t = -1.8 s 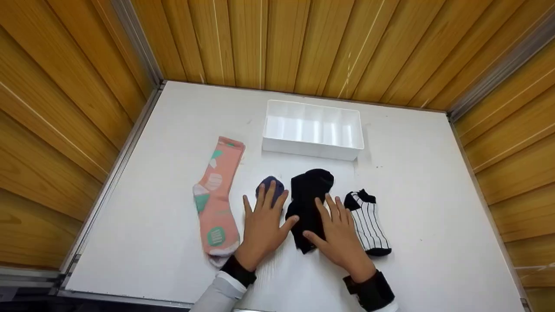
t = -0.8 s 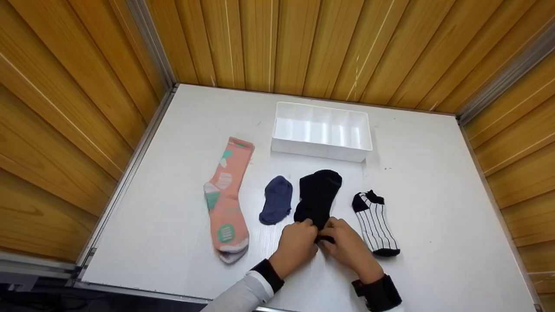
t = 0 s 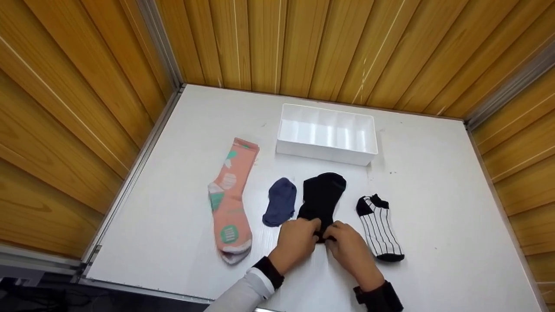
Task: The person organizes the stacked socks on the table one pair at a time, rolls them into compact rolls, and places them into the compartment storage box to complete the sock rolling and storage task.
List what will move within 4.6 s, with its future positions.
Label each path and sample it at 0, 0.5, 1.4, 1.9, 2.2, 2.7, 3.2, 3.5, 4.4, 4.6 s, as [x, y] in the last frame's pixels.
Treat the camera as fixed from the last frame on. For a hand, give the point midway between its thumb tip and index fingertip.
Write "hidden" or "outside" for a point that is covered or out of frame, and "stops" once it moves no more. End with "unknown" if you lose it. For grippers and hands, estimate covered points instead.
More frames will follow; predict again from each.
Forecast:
right hand: [332, 242] [330, 239] [326, 240] [324, 240] [325, 238] [325, 234] [326, 233] [326, 234] [327, 231] [325, 229]

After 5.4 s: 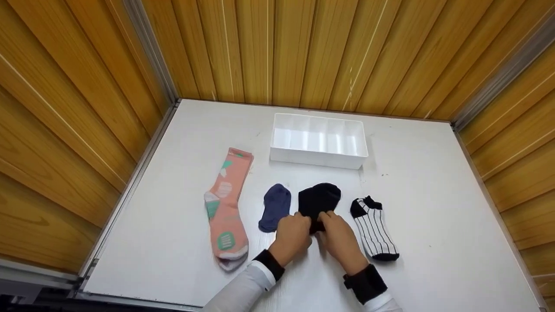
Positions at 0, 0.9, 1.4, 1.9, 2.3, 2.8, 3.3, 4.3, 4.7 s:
left hand: [310, 233] [313, 231] [314, 229] [311, 229] [311, 229] [313, 226] [313, 226] [318, 219] [318, 222]

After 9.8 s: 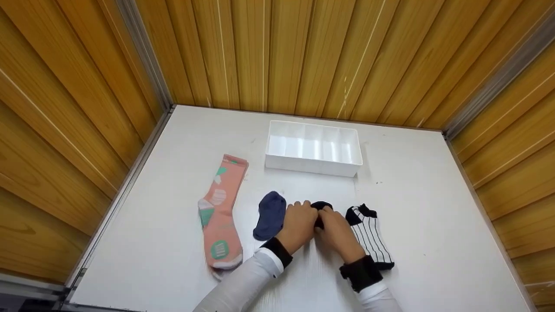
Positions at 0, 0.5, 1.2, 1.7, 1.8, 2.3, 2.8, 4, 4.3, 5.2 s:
black socks: [319, 213] [318, 215] [317, 213] [316, 215] [315, 215] [317, 214] [315, 212] [313, 210] [313, 206] [312, 198]
left hand: [317, 224] [317, 224] [313, 221] [312, 218] [311, 217] [314, 214] [312, 215] [311, 211] [311, 202] [314, 200]
right hand: [321, 226] [320, 225] [319, 222] [323, 226] [323, 225] [322, 223] [319, 220] [320, 213] [320, 209] [320, 200]

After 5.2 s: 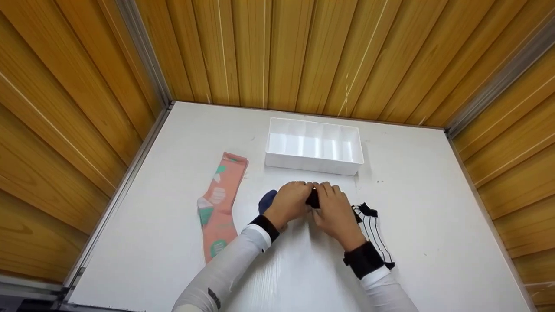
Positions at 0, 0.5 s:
black socks: [313, 198] [305, 181]
left hand: [315, 200] [311, 178]
right hand: [321, 199] [316, 187]

